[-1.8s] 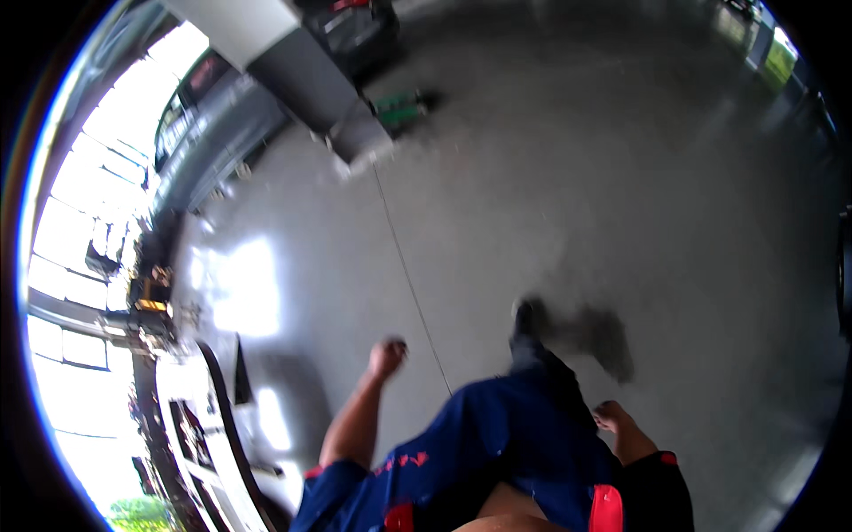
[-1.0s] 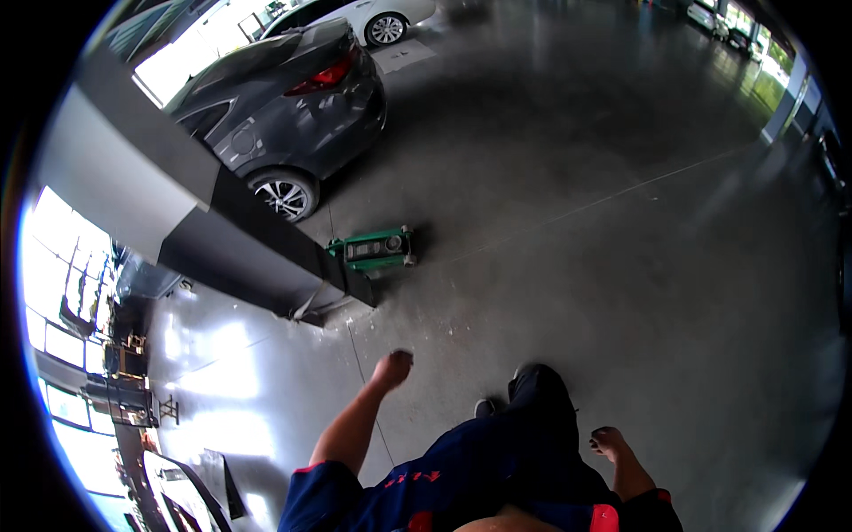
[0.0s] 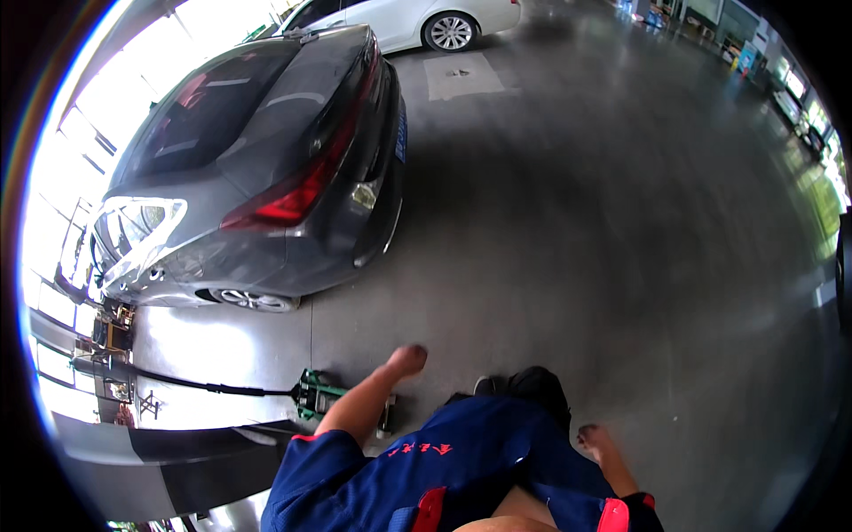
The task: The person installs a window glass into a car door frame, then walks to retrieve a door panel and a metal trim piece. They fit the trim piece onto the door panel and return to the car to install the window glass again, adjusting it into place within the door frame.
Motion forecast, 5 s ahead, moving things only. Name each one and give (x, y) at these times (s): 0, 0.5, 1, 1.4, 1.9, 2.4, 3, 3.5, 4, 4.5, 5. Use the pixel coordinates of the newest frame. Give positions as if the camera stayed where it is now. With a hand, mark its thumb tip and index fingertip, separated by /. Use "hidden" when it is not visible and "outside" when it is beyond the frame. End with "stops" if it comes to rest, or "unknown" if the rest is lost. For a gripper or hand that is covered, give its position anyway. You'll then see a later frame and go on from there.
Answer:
left hand: (420, 356)/(420, 355) (424, 281)/(423, 287) (442, 136)/(442, 144) (419, 85)/(419, 91) (408, 78)/(409, 84) (358, 64)/(360, 68) (330, 85)/(333, 88) (263, 101)/(265, 103) (244, 114)/(247, 116) (203, 128)/(205, 130) (203, 133)/(205, 135)
right hand: (582, 433)/(580, 435) (592, 230)/(591, 234) (557, 134)/(557, 138) (528, 87)/(528, 89) (468, 36)/(467, 37) (428, 45)/(428, 45) (327, 51)/(327, 53) (308, 68)/(309, 69) (253, 85)/(254, 86) (249, 95)/(249, 96) (211, 103)/(212, 105)

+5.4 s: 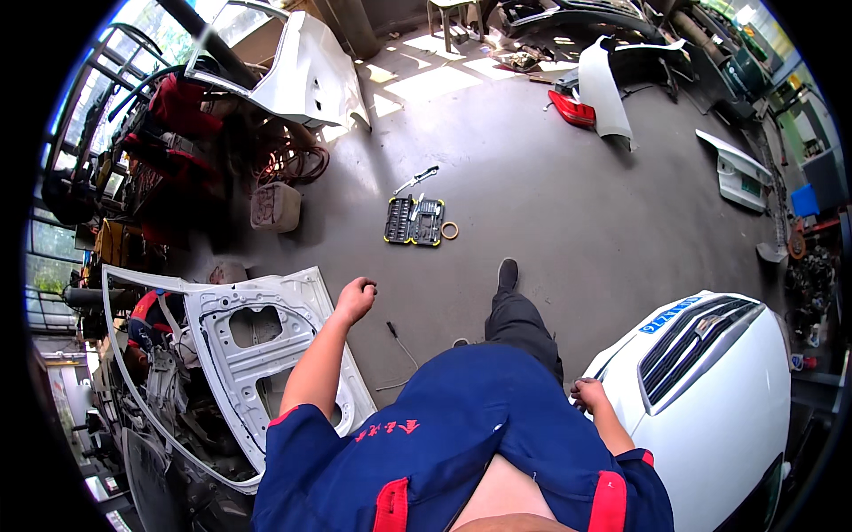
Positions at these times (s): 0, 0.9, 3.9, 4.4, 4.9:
white car door shell with window frame: (306, 80) (306, 80) (339, 53) (371, 57) (401, 62)
left hand: (371, 290)/(375, 288) (398, 134)/(399, 142) (297, 33)/(297, 45) (313, 91)/(321, 94) (353, 94)/(360, 104)
right hand: (577, 383)/(575, 383) (542, 108)/(544, 114) unknown

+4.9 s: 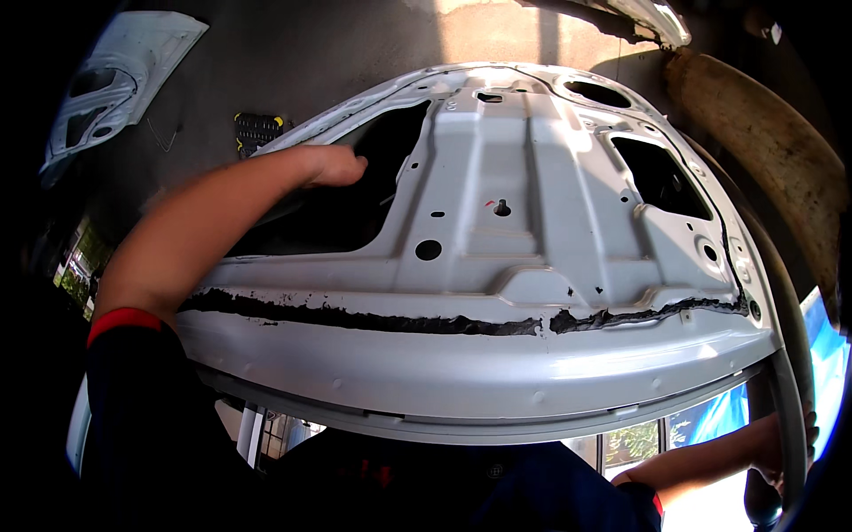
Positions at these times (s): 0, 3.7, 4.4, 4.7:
white car door shell with window frame: (499, 233) (281, 475) (258, 513) (332, 527)
left hand: (363, 163)/(349, 163) (127, 470)/(95, 430) (204, 472)/(202, 457) (309, 494)/(307, 486)

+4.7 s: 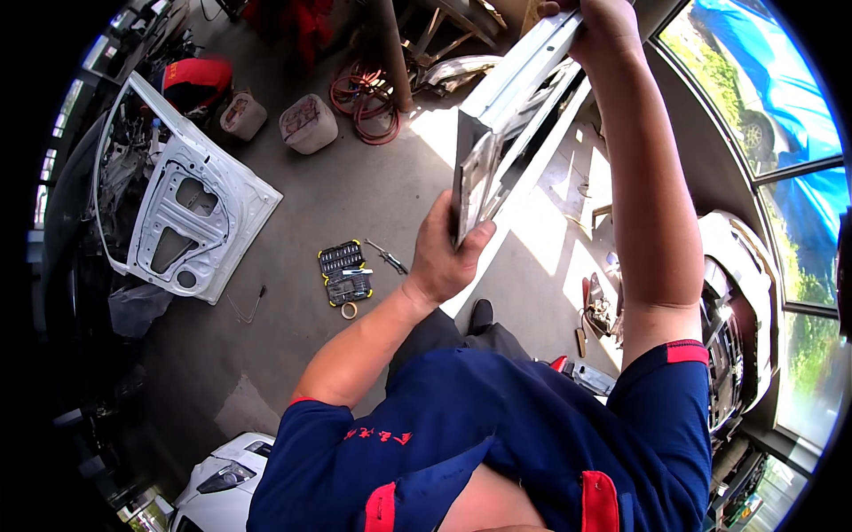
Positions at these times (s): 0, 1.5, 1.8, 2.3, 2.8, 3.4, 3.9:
white car door shell with window frame: (522, 140) (532, 79) (526, 79) (495, 74) (498, 105) (486, 46) (429, 3)
left hand: (491, 226)/(477, 208) outside outside outside (256, 9)/outside (346, 5)/(387, 22) (274, 26)/(309, 28)
right hand: outside (688, 285)/(711, 256) (703, 281)/(725, 244) (722, 239)/(726, 210) (739, 144)/(735, 128) (739, 116)/(744, 113) (659, 22)/(670, 19)

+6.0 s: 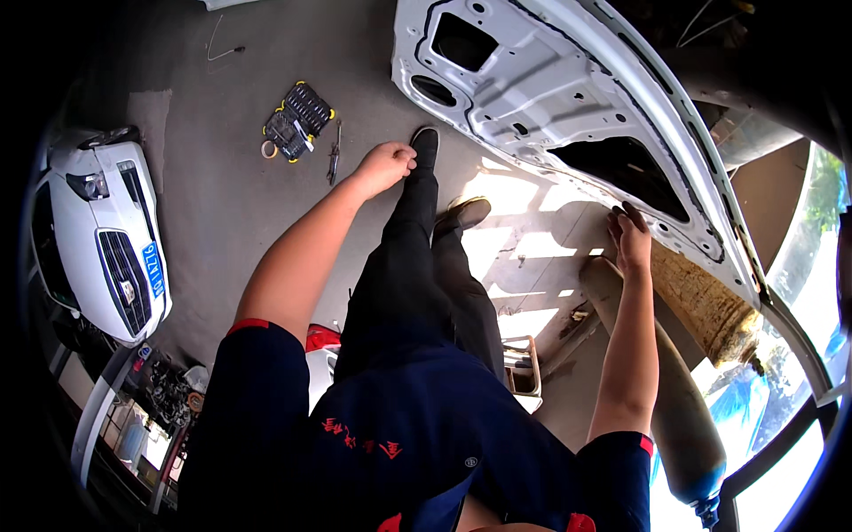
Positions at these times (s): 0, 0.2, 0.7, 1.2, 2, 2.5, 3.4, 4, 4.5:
tinted window glass: hidden hidden hidden hidden hidden hidden (682, 24) outside outside
left hand: (406, 153)/(412, 156) (424, 132)/(431, 133) (440, 85)/(438, 86) (431, 61)/(443, 57) (446, 43)/(466, 39) (427, 48)/(452, 41) (443, 36)/(467, 33) (447, 34)/(471, 33) (440, 37)/(464, 33)
right hand: (622, 215)/(621, 203) (647, 192)/(645, 182) (660, 178)/(654, 159) (650, 180)/(651, 165) (682, 193)/(685, 185) (689, 197)/(691, 195) (679, 185)/(699, 189) (673, 186)/(685, 185) (687, 187)/(693, 182)

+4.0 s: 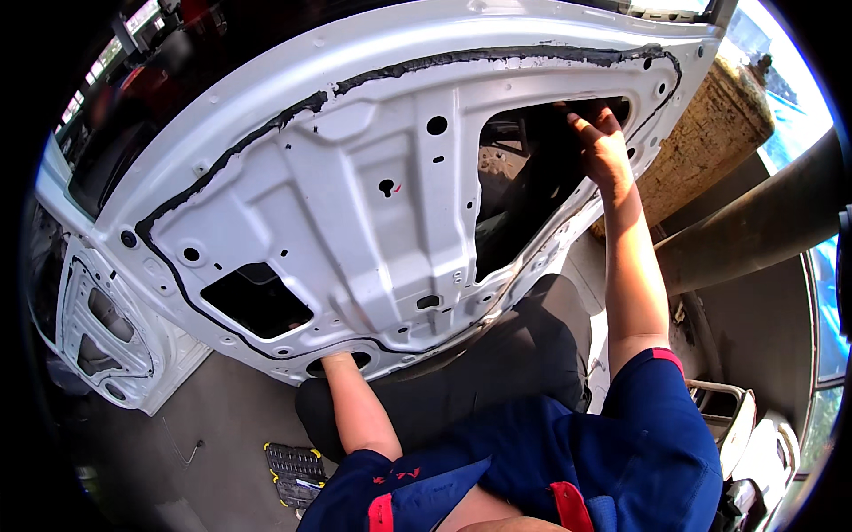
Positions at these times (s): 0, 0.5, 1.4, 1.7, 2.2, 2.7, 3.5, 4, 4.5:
tinted window glass: (226, 53) (302, 23) (289, 29) (327, 17) (468, 7) (473, 21) outside hidden hidden
left hand: (293, 305)/(306, 281) (291, 313)/(301, 288) (294, 324)/(303, 300) (362, 359)/(355, 354) (325, 19)/(281, 17) outside/(256, 0) unknown
right hand: (574, 119)/(574, 103) (577, 100)/(572, 93) (571, 94)/(563, 92) (570, 96)/(561, 99) (567, 99)/(561, 97) (568, 126)/(568, 120) outside outside unknown

